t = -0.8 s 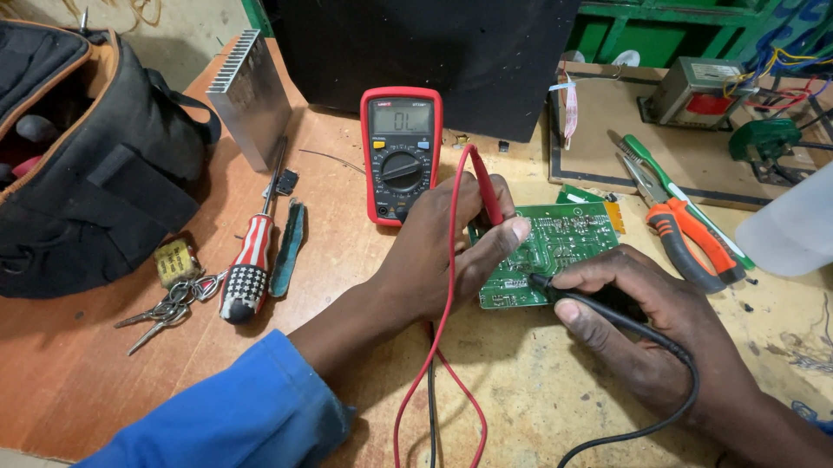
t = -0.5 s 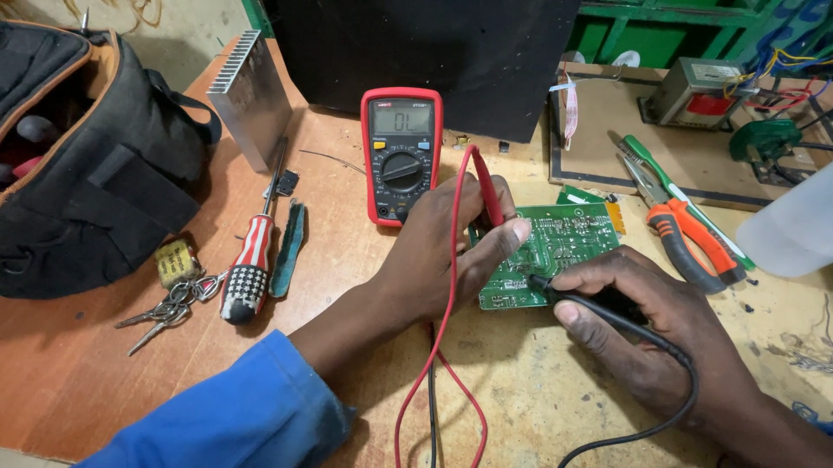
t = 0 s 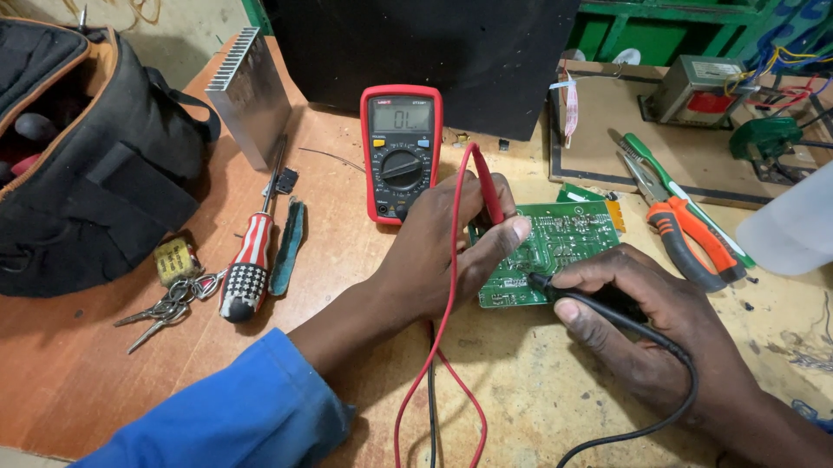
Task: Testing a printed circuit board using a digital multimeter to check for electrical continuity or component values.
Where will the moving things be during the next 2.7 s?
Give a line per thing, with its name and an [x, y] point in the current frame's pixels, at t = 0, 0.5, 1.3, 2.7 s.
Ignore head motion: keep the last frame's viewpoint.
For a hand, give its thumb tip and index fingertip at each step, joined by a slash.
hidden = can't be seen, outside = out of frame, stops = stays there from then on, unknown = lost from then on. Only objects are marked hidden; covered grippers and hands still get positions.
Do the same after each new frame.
red multimeter probe: [488, 190] [487, 189] [489, 191] [491, 209]
black multimeter probe: [573, 296] [576, 296] [594, 279] [606, 274]
left hand: [528, 219]/[502, 234] [529, 219]/[502, 235] [530, 218]/[503, 234] [534, 226]/[523, 226]
right hand: [568, 304]/[555, 280] [570, 303]/[557, 282] [577, 280]/[568, 254] [580, 274]/[575, 254]

